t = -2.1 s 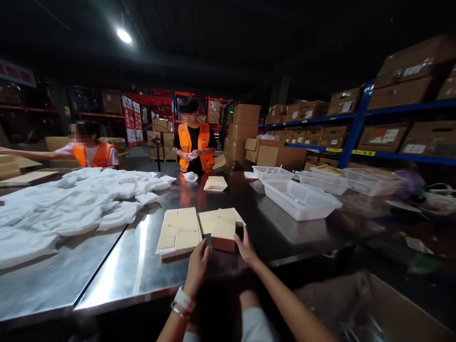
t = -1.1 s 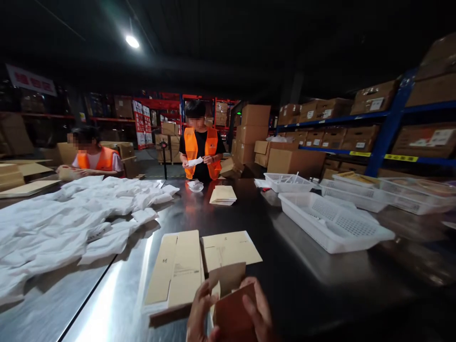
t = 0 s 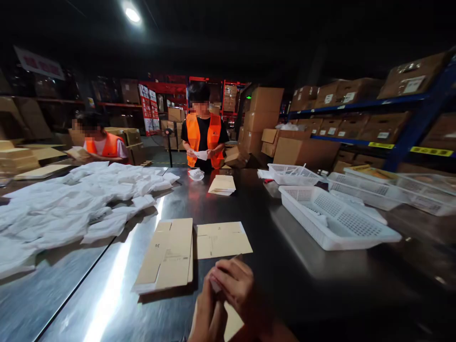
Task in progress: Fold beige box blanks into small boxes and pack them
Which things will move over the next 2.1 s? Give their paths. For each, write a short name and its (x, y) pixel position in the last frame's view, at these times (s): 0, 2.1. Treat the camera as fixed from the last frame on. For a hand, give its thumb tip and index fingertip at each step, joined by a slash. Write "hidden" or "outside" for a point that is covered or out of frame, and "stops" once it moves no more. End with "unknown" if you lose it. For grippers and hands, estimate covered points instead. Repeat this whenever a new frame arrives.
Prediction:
small beige cardboard box: (228, 315) (216, 302)
left hand: (218, 288)/(218, 269) (214, 326)/(216, 313)
right hand: (216, 274)/(209, 278) outside/(224, 314)

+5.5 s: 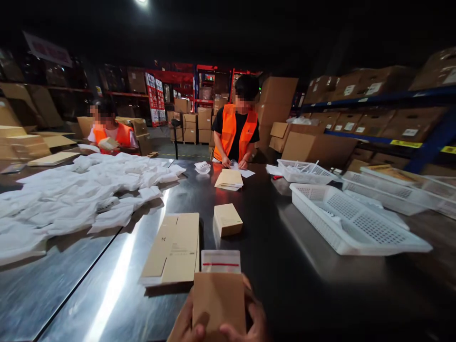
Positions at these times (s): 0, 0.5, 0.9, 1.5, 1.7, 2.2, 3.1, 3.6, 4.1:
small beige cardboard box: (219, 296) (225, 333) (235, 338) (242, 341) outside (238, 338) (213, 337) (219, 330) (215, 321)
white adhesive backing strip: (220, 256) (217, 293) (223, 292) (235, 289) (243, 287) (262, 281) hidden hidden hidden
left hand: (198, 322)/(213, 301) (216, 313)/(220, 289) (226, 317)/(226, 287) (225, 309)/(221, 285) (228, 315)/(228, 289) (217, 306)/(213, 291) outside/(196, 328) outside/(220, 339) outside
right hand: (225, 327)/(232, 284) (231, 289)/(219, 292) (230, 295)/(218, 292) (256, 293)/(248, 293) (228, 294)/(217, 297) (280, 278)/(269, 278) outside/(220, 291) outside/(216, 330) outside/(213, 317)

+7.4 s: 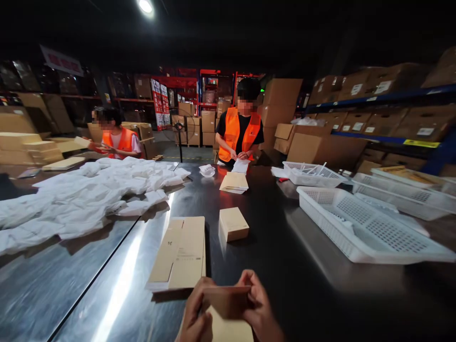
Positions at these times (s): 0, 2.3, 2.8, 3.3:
left hand: (212, 304)/(220, 291) (220, 297)/(218, 276) (219, 290)/(220, 276) outside/(224, 311)
right hand: (238, 313)/(244, 288) (326, 286)/(322, 282) (248, 299)/(257, 259) unknown

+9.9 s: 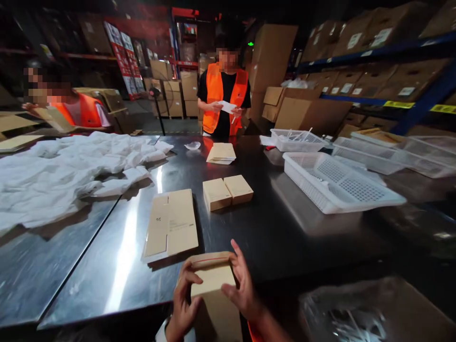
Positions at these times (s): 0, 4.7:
small beige cardboard box: (214, 290) (222, 263)
left hand: (197, 293)/(198, 278) (206, 255)/(199, 238)
right hand: (224, 283)/(230, 242) (232, 246)/(240, 215)

